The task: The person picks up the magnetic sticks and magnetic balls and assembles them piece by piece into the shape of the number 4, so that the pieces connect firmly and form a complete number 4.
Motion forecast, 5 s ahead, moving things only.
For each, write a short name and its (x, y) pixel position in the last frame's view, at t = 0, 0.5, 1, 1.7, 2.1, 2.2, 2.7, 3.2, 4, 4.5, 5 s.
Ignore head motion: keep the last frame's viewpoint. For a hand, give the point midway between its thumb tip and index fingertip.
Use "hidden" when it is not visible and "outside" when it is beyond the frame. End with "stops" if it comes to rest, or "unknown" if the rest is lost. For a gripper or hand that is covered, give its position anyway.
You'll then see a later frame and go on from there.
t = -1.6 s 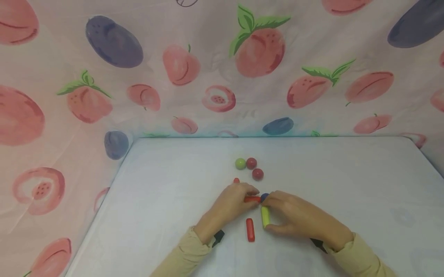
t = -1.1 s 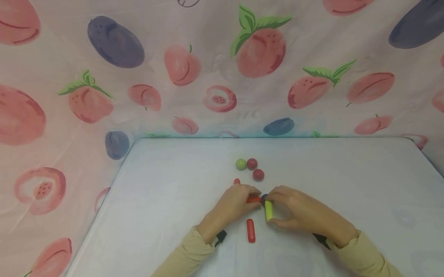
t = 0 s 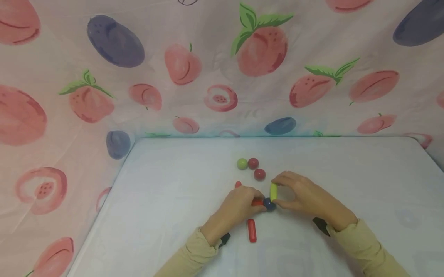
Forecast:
left hand: (266, 205) (266, 207) (266, 207) (266, 207) (267, 207) (267, 207) (265, 207) (263, 206) (252, 201) (245, 200) (241, 200)

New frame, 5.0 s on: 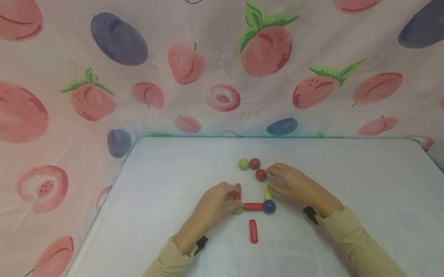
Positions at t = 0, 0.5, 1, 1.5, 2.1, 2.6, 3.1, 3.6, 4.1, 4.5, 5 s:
red magnetic ball: (261, 175) (261, 175) (261, 174) (260, 175) (259, 174) (254, 172) (249, 174) (247, 177) (245, 178) stops
left hand: (243, 200) (244, 204) (244, 206) (243, 207) (243, 208) (244, 209) stops
right hand: (267, 182) (264, 180) (263, 178) (262, 178) (259, 177) (254, 176) (249, 178) (246, 181) (244, 182) stops

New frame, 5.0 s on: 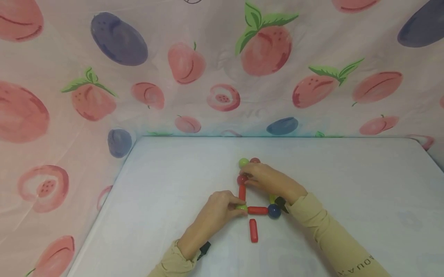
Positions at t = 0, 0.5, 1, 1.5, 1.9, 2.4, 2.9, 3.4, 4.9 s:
red magnetic ball: (255, 161) (255, 161) (255, 161) (255, 161) (255, 165) (255, 165) (256, 165) (257, 165) (262, 167)
left hand: (247, 210) (248, 209) (248, 209) (247, 207) (251, 206) (262, 207) (268, 207) (272, 209) (275, 210)
right hand: (243, 182) (244, 179) (247, 175) (251, 173) (252, 171) (253, 169) (255, 168) (256, 167) (260, 169)

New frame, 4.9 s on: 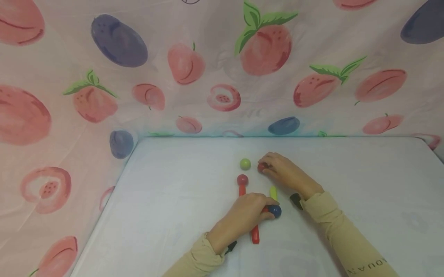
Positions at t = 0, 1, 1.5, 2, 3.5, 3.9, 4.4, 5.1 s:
yellow magnetic stick: (274, 195) (271, 192) (271, 192) (270, 191) (268, 191) (266, 191) (265, 190) (262, 187)
blue magnetic ball: (275, 211) (273, 208) (273, 208) (273, 208) (271, 208) (269, 208) (268, 206) (266, 203)
red magnetic stick: (264, 209) hidden hidden hidden (260, 207) (258, 206) (257, 204) (254, 201)
red magnetic stick: (242, 190) (240, 190) (240, 190) (240, 189) (238, 189) (237, 188) (237, 186) (234, 184)
red magnetic ball: (242, 180) (240, 179) (240, 179) (240, 179) (238, 179) (238, 177) (237, 176) (234, 175)
red magnetic ball: (263, 168) (266, 174) (267, 177) (268, 178) (264, 178) (264, 177) (263, 176) (260, 174)
left hand: (277, 211) (274, 209) (274, 209) (274, 209) (270, 209) (268, 208) (267, 206) (265, 203)
right hand: (261, 169) (266, 175) (267, 178) (267, 179) (265, 178) (266, 181) (269, 184) (271, 195)

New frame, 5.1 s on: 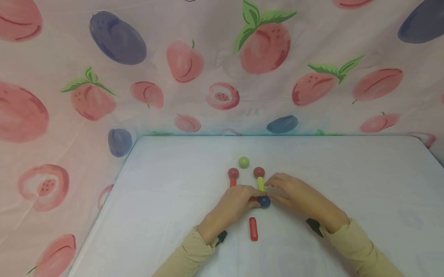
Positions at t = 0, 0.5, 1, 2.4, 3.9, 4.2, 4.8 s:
red magnetic stick: (253, 229) (253, 229) (253, 229) (254, 229) (261, 226) (264, 224) (266, 219)
right hand: (269, 193) (269, 201) (269, 210) (258, 230) (262, 226) (265, 223) (268, 219)

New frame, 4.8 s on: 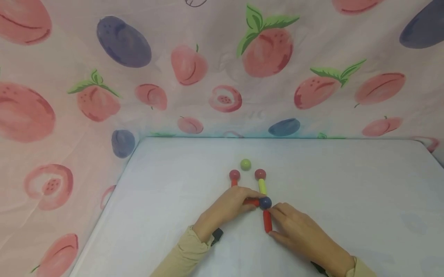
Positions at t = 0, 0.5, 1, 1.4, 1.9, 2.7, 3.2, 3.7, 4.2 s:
right hand: (269, 222) (269, 221) (269, 218) (271, 212) (270, 202) (267, 187) (263, 180) (258, 174) (253, 171)

